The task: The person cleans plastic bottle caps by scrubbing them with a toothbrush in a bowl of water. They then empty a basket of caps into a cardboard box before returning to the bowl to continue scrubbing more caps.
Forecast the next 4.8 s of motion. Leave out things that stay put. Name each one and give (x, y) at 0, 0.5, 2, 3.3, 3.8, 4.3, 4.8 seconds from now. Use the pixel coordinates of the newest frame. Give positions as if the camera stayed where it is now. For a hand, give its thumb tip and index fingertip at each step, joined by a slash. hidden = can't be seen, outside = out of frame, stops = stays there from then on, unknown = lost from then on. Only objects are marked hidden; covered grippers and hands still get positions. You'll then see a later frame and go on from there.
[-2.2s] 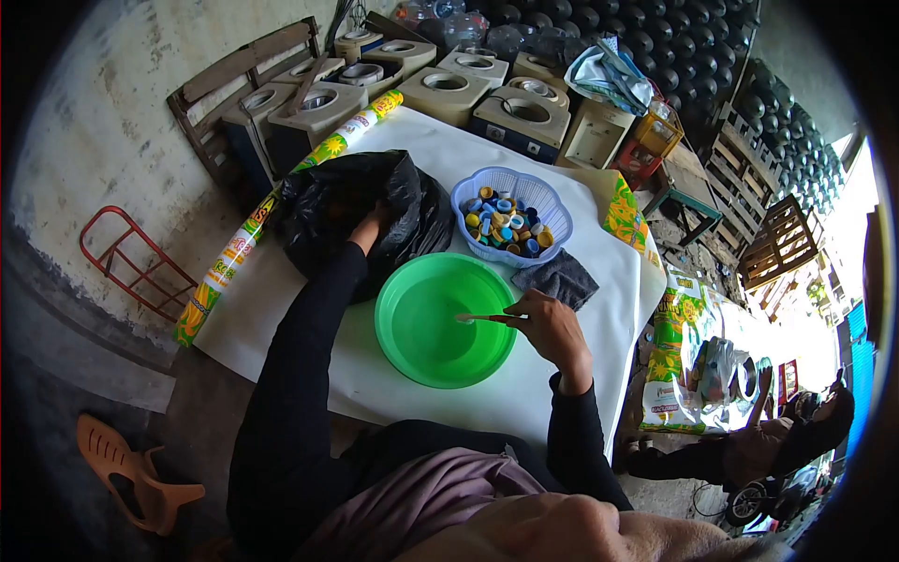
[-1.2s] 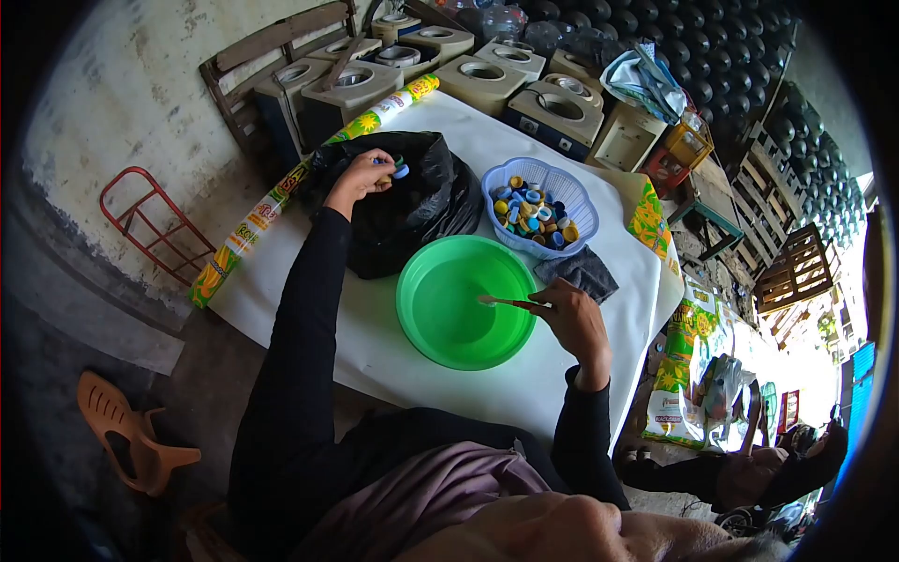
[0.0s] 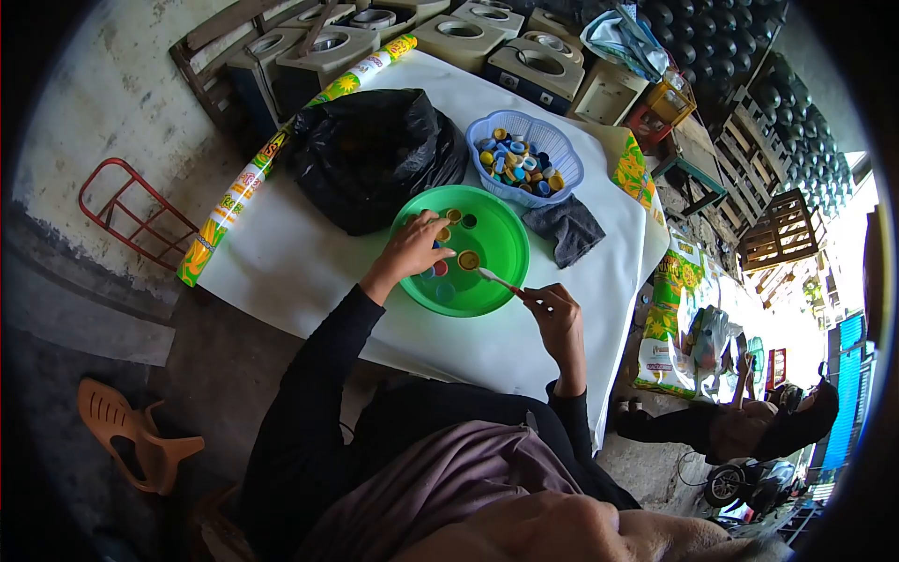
red and white toothbrush: (511, 287) (512, 291) (487, 236) (490, 237) (488, 221) (476, 233) (480, 222)
blue and white bottle cap: hidden hidden (451, 232) (443, 216) stops
left hand: (450, 256)/(446, 222) (447, 245)/(450, 235) (449, 239)/(446, 226) (442, 208)/(450, 212) stops
right hand: (530, 301)/(527, 290) (528, 307)/(526, 296) (505, 247)/(495, 236) (509, 241)/(496, 230) (507, 239)/(495, 223) (503, 247)/(484, 232) (506, 240)/(491, 223)

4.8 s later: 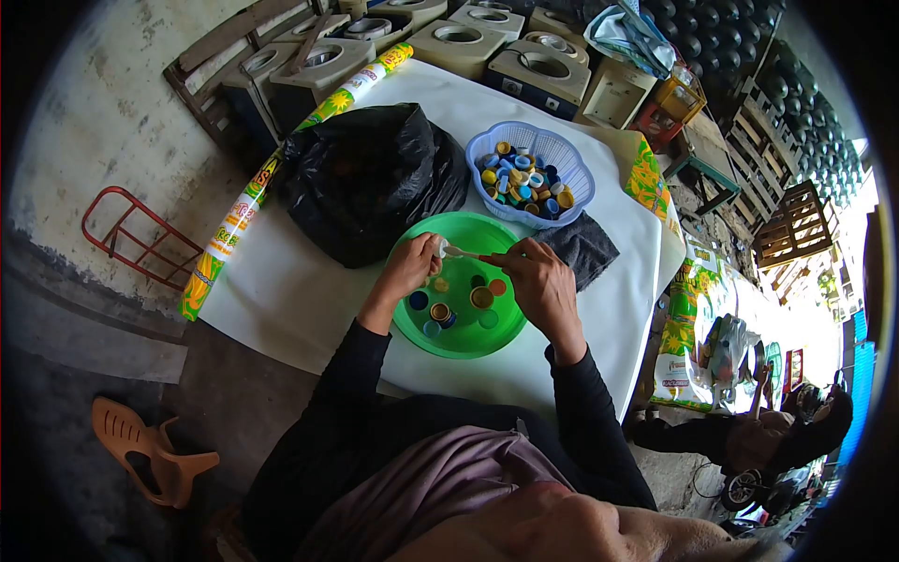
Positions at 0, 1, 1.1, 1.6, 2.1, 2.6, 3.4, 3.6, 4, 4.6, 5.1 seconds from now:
red and white toothbrush: (480, 257) (486, 251) (487, 263) (491, 257) (492, 254) (488, 266) (492, 259) (481, 259) (483, 262) (495, 259) (520, 275)
blue and white bottle cap: (440, 247) (444, 254) (444, 253) (444, 253) (442, 253) (441, 250) (445, 249) (442, 247) (444, 250) (446, 246) (512, 164)
left hand: (437, 237)/(444, 248) (449, 257)/(440, 249) (448, 258)/(441, 251) (446, 257)/(446, 246) (442, 259)/(444, 244) (446, 260)/(445, 245) (447, 249)/(447, 247) (442, 238)/(446, 249) (445, 246)/(444, 247) (449, 255)/(447, 236) (511, 175)/(514, 158)
right hand: (509, 276)/(492, 259) (513, 267)/(494, 256) (513, 272)/(494, 262) (512, 271)/(493, 259) (511, 270)/(493, 256) (505, 284)/(494, 261) (510, 285)/(497, 261) (507, 285)/(491, 262) (508, 285)/(492, 263) (520, 273)/(508, 260) (540, 288)/(532, 277)

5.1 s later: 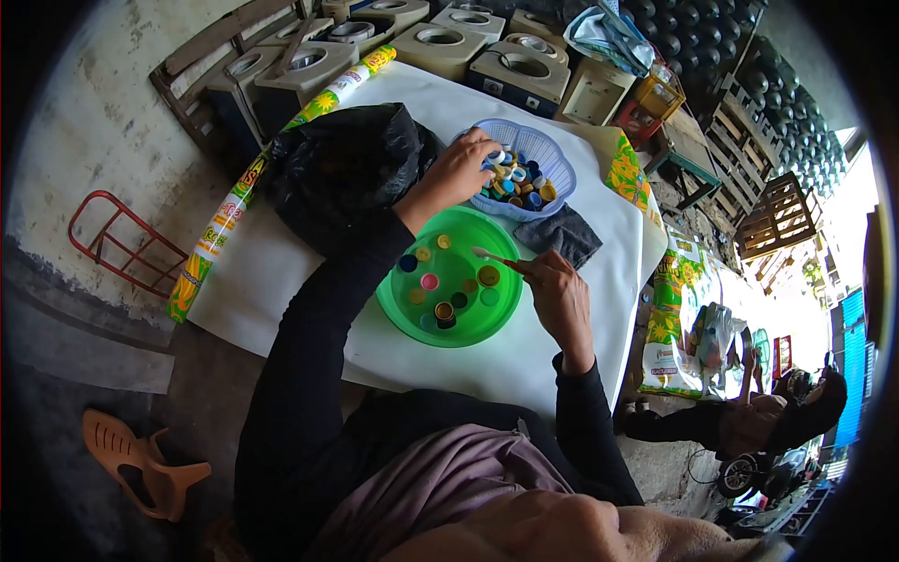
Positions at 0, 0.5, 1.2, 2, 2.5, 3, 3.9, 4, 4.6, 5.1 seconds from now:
red and white toothbrush: (507, 263) (496, 251) (484, 252) (465, 255) (474, 253) (464, 268) (475, 280) (476, 282) (480, 285) (470, 282)
small yellow bottle cap: (444, 242) (437, 243) (427, 245) (422, 243) (428, 246) (418, 253) (429, 260) stops
left hand: (495, 167)/(498, 150) (438, 257)/(444, 244) (431, 254)/(429, 238) (433, 250)/(428, 237) (432, 246)/(428, 234) (425, 256)/(423, 244) (424, 243)/(432, 249) (426, 243)/(434, 252) (423, 241)/(427, 251) (430, 249)/(426, 246)
right hand: (527, 275)/(519, 264) (517, 262)/(509, 253) (501, 262)/(489, 251) (491, 271)/(478, 263) (497, 271)/(482, 255) (491, 286)/(476, 272) (502, 295)/(481, 282) (499, 298)/(478, 284) (502, 290)/(481, 279) (495, 294)/(478, 283)

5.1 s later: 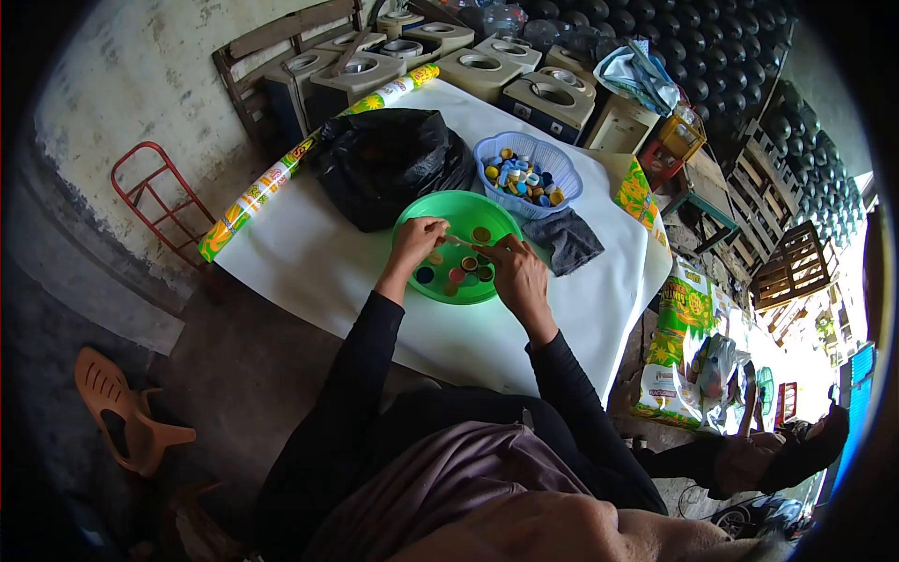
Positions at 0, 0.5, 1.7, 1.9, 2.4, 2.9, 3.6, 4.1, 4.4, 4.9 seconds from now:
red and white toothbrush: (475, 247) (484, 236) (461, 250) (459, 239) (462, 250) (466, 233) (474, 239) (477, 240) (471, 233) (497, 248)
small yellow bottle cap: (442, 232) (434, 228) (446, 224) (447, 226) (445, 227) (446, 226) (440, 222) (439, 227) (442, 226) (500, 171)
left hand: (445, 225)/(442, 224) (443, 233)/(438, 222) (447, 229)/(448, 216) (447, 231)/(449, 221) (446, 230)/(448, 222) (441, 231)/(447, 221) (442, 226)/(443, 217) (439, 234)/(444, 222) (443, 231)/(445, 219) (501, 181)/(502, 170)
right hand: (495, 261)/(482, 249) (499, 254)/(485, 236) (471, 270)/(471, 251) (465, 265)/(466, 247) (473, 268)/(469, 252) (477, 259)/(473, 243) (490, 261)/(480, 238) (489, 262)/(480, 243) (486, 260)/(479, 243) (509, 273)/(506, 258)

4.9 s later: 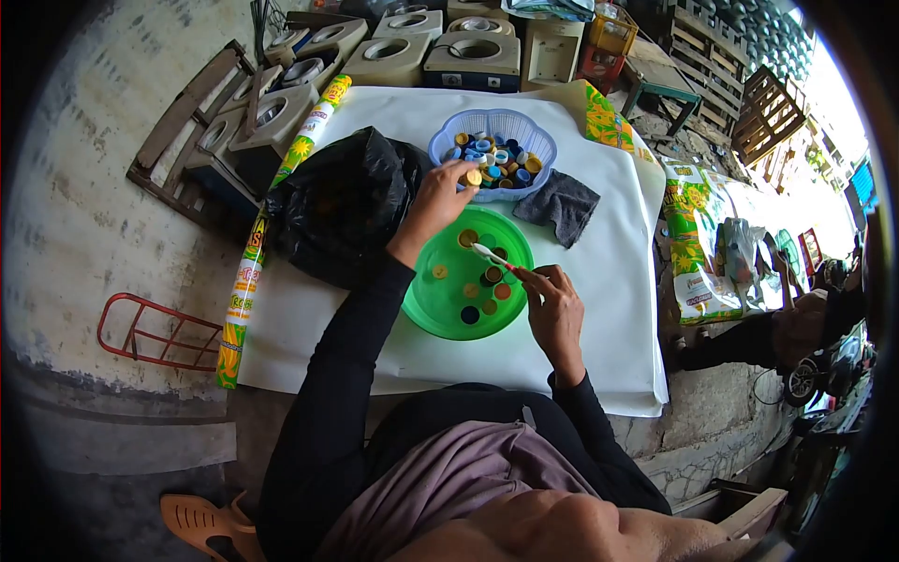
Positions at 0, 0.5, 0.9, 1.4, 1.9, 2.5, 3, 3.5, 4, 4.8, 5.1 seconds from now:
red and white toothbrush: (506, 264) (518, 269) (472, 261) (487, 263) (464, 249) (453, 246) (469, 244) (473, 260) (477, 265) (469, 255) (475, 261)
wide yellow bottle cap: (468, 239) (460, 253) (440, 259) (439, 250) (456, 265) (449, 269) (433, 253) (441, 265) (431, 260) (428, 256) (424, 256)
left hand: (477, 189)/(473, 176) (455, 259)/(461, 246) (435, 251)/(441, 244) (442, 247)/(447, 250) (444, 253)/(463, 259) (443, 259)/(461, 260) (438, 254)/(442, 254) (447, 279)/(440, 259) (440, 266)/(432, 249) (436, 259)/(428, 252) (436, 258)/(428, 250)
right hand: (528, 285)/(518, 272) (541, 288)/(531, 275) (497, 283)/(487, 266) (511, 281)/(502, 267) (470, 274)/(472, 258) (454, 281)/(465, 256) (478, 265)/(483, 251) (493, 275)/(479, 266) stops

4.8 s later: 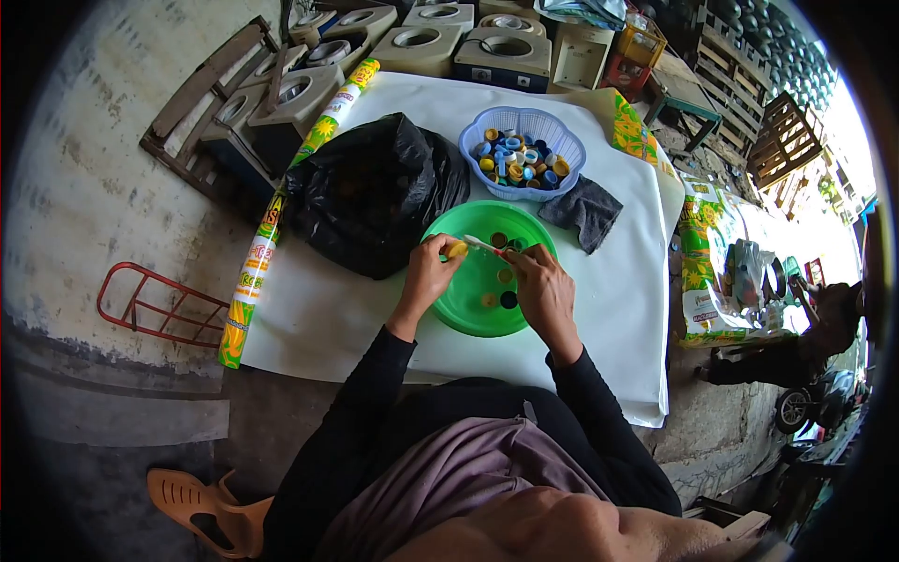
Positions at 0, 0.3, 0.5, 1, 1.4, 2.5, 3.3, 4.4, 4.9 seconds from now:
red and white toothbrush: (497, 251) (502, 258) (498, 249) (488, 260) (498, 261) (514, 268) (506, 254) (511, 268) (504, 261)
wide yellow bottle cap: (457, 249) (453, 248) (459, 254) (450, 250) (457, 241) (482, 255) (472, 251) (452, 248) (470, 256)
left hand: (461, 253)/(454, 244) (462, 251)/(454, 243) (462, 252)/(456, 244) (461, 259)/(457, 239) (455, 232)/(461, 236) (477, 246)/(485, 253) (467, 241)/(474, 245) (456, 246)/(455, 235) (460, 241)/(477, 246)
right hand: (518, 269)/(508, 256) (517, 268)/(511, 259) (519, 267)/(508, 256) (511, 275)/(501, 264) (523, 278)/(512, 263) (537, 283)/(524, 268) (531, 261)/(518, 252) (537, 271)/(519, 263) (533, 280)/(517, 265)

